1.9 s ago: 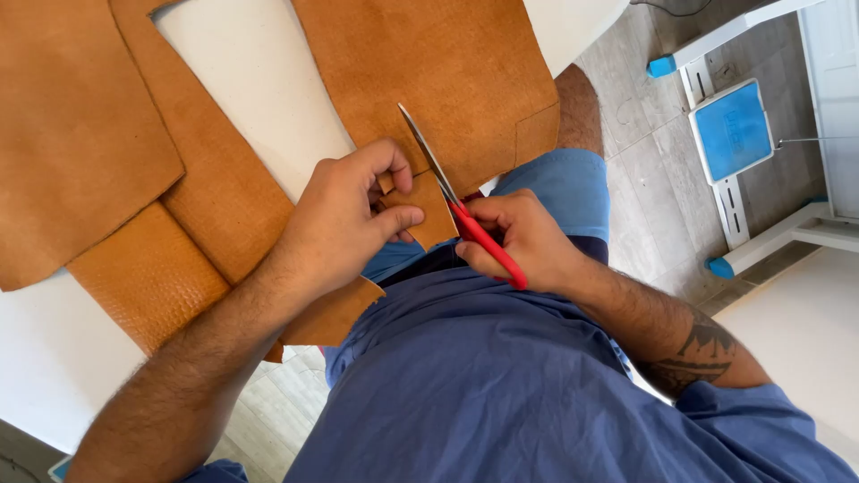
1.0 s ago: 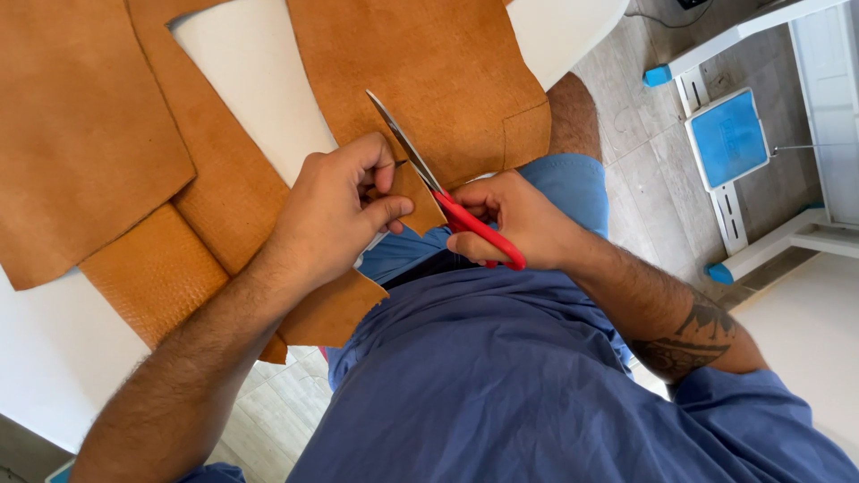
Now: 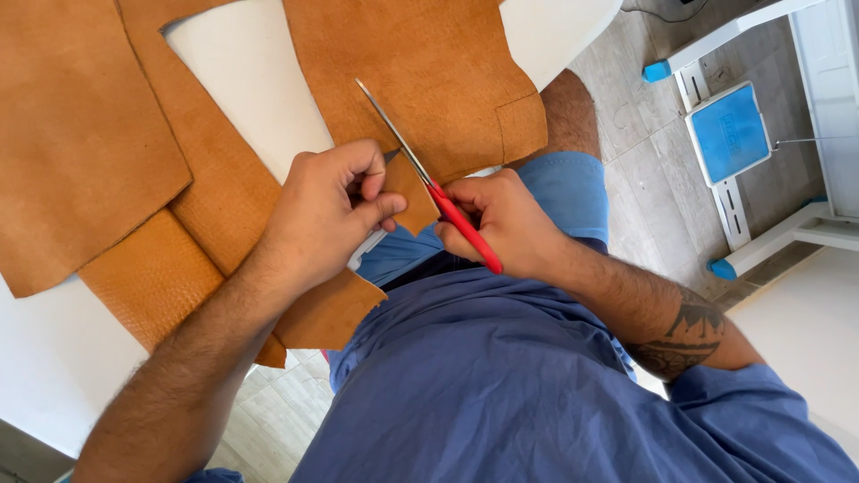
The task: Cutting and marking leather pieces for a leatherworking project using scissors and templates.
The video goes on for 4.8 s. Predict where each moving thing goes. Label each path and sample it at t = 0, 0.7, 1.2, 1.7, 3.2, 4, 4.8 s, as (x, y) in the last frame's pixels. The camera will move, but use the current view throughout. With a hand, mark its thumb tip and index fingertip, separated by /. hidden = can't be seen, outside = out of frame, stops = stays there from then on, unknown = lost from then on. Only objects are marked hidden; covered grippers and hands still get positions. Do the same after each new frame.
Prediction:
red-handled scissors: (434, 189) (431, 257) (505, 287) (529, 251) (521, 228) (533, 212) (521, 223)
notched tan leather panel: (405, 64) (419, 46) (423, 31) (400, 43) (373, 153) (371, 163) (361, 190)
small four-sided leather offcut: (408, 195) (206, 51) (121, 43) stops
left hand: (403, 200)/(372, 203) (198, 60)/(156, 21) (409, 108)/(469, 36) (468, 146)/(448, 14) (488, 140)/(479, 43) (489, 143)/(483, 33) (414, 94)/(406, 84)
right hand: (445, 229)/(445, 226) (446, 300)/(438, 285) (515, 328)/(494, 307) (536, 295)/(517, 281) (509, 262)/(501, 243) (520, 246)/(515, 228) (509, 256)/(502, 237)

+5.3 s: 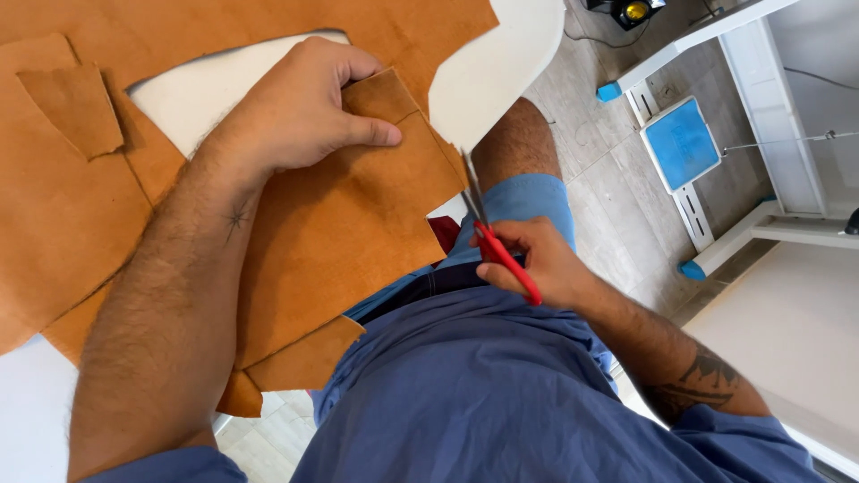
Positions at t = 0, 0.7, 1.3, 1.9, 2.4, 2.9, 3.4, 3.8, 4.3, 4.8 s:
red-handled scissors: (487, 235) (483, 226) (482, 228) (482, 235) (483, 238) (482, 226) (483, 217) (476, 208) (479, 216) (478, 223)
left hand: (396, 141)/(393, 121) (398, 143)/(389, 127) (398, 143)/(389, 129) (394, 145)/(393, 126) (398, 145)/(394, 117) (399, 141)/(407, 96) (398, 140)/(400, 108) (402, 140)/(396, 107) (402, 144)/(402, 109) (397, 149)/(408, 105)
right hand: (479, 269)/(472, 250) (476, 257)/(469, 242) (478, 257)/(474, 247) (480, 263)/(478, 256) (475, 265)/(472, 254) (478, 261)/(473, 242) (479, 252)/(468, 230) (475, 244)/(465, 222) (474, 244)/(472, 234) (482, 250)/(476, 244)

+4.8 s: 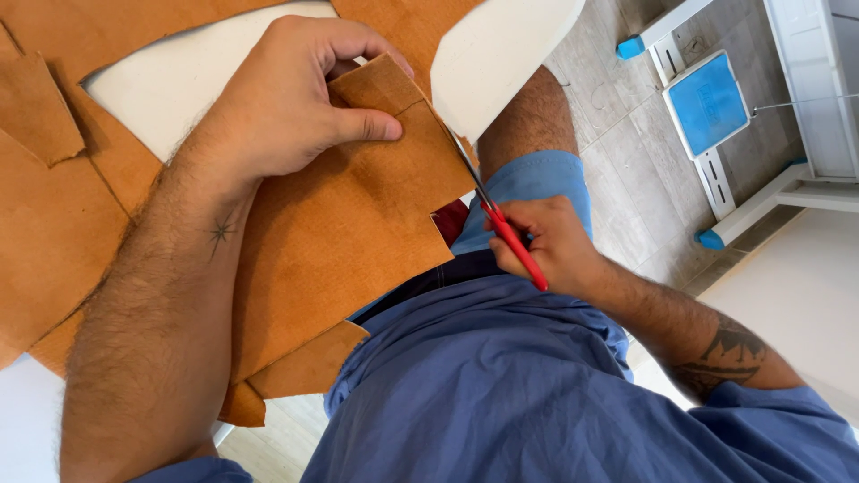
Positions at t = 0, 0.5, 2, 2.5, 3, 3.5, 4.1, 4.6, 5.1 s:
red-handled scissors: (491, 211) (489, 199) (486, 198) (484, 180) (484, 186) (479, 173) (475, 164) (510, 166) (586, 190)
notched tan leather panel: (338, 224) (340, 222) (339, 223) (340, 225) (340, 226) (340, 226) (339, 224) (338, 225) (291, 254)
left hand: (401, 136)/(412, 85) (408, 133)/(410, 90) (406, 139)/(415, 66) (407, 141)/(421, 26) (405, 142)/(420, 27) (404, 143)/outside (404, 145)/(425, 37) (408, 135)/outside (324, 118)/(303, 152)
right hand: (496, 240)/(488, 234) (491, 240)/(478, 220) (488, 233)/(476, 220) (480, 219)/(507, 215) (485, 218)/(481, 215) (479, 217)/(504, 211) (482, 199)/(493, 201) (494, 209)/(494, 189) (570, 223)/(553, 205)

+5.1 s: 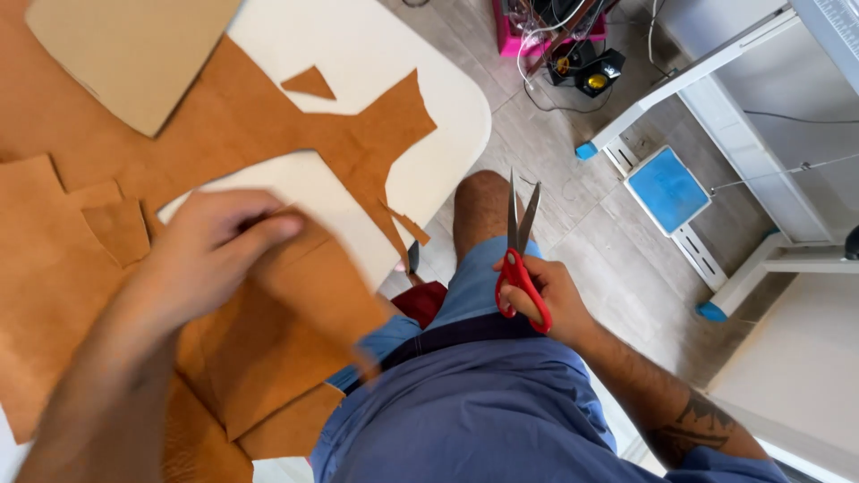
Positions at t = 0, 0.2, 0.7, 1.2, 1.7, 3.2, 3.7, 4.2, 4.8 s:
red-handled scissors: (515, 260) (518, 265) (502, 283) (480, 338) (488, 361) (445, 340) stops
notched tan leather panel: (282, 329) (109, 405) (287, 226) (302, 238) (312, 247) stops
left hand: (297, 220)/(284, 243) (136, 329)/(160, 313) (449, 260)/(451, 251) (416, 335)/(422, 329) (396, 318)/(392, 340) (416, 311)/(411, 318) (416, 311)/(413, 319) (410, 312)/(408, 320) (397, 310)/(395, 317)
right hand: (505, 287)/(494, 275) (508, 290)/(498, 280) (490, 309)/(485, 294) (468, 371)/(474, 356) (494, 395)/(501, 392) (443, 373)/(438, 363) stops

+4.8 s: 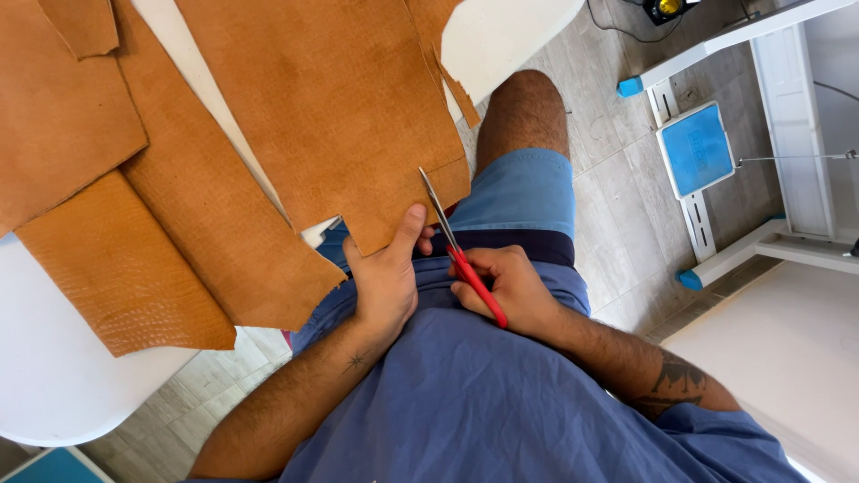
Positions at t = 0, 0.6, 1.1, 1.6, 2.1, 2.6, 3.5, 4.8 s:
red-handled scissors: (458, 254) (452, 241) (451, 244) (450, 235) (448, 238) (448, 239) (449, 235) (497, 270)
notched tan leather panel: (330, 102) (336, 103) (337, 101) (345, 102) (343, 104) (343, 104) (353, 103) (318, 35)
left hand: (420, 205)/(415, 213) (423, 211)/(418, 220) (422, 207)/(416, 217) (428, 212)/(422, 228) (426, 212)/(421, 230) (427, 216)/(420, 231) (429, 217)/(421, 234) (233, 59)/(202, 90)
right hand: (455, 287)/(450, 279) (444, 273)/(443, 266) (445, 275)/(442, 270) (440, 272)/(437, 262) (443, 266)/(440, 263) (441, 270)/(441, 265) (441, 269)/(439, 262) (497, 304)/(480, 280)

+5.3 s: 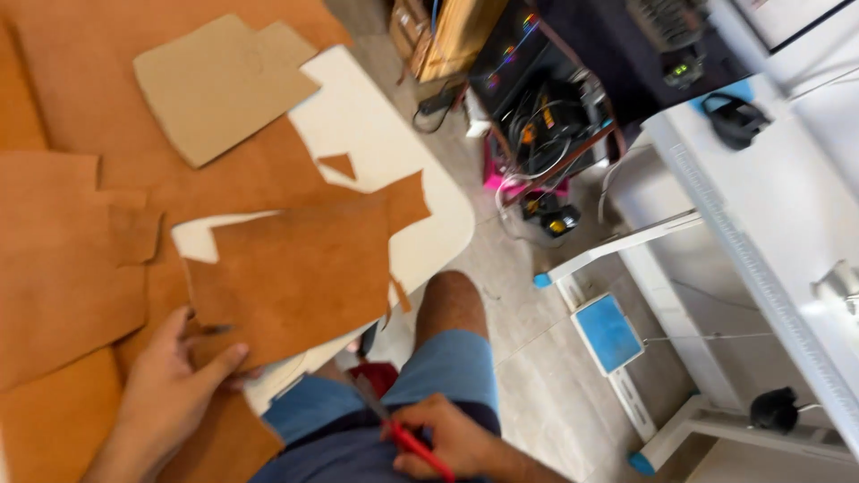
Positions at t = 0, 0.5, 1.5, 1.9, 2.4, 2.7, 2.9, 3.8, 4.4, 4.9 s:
red-handled scissors: (395, 427) (333, 425) (306, 418) (306, 415) (309, 419) (309, 419) (306, 419) (304, 404) stops
notched tan leather panel: (295, 275) (301, 273) (311, 282) stops
left hand: (245, 346)/(226, 313) (237, 347)/(207, 312) (282, 374)/(268, 358) (281, 375)/(268, 362) (281, 376)/(268, 363) (283, 380)/(270, 367) (265, 362)/(271, 365) (269, 366)/(276, 364) (270, 372)/(277, 371) (266, 376)/(274, 380)
right hand: (391, 464)/(382, 442) (338, 468)/(345, 465) (298, 469)/(307, 469) (303, 459)/(308, 460) (302, 462)/(303, 465) (303, 466)/(306, 469) (301, 468)/(304, 466) (299, 448)/(305, 450) (298, 444)/(300, 445) (295, 442)/(298, 445)

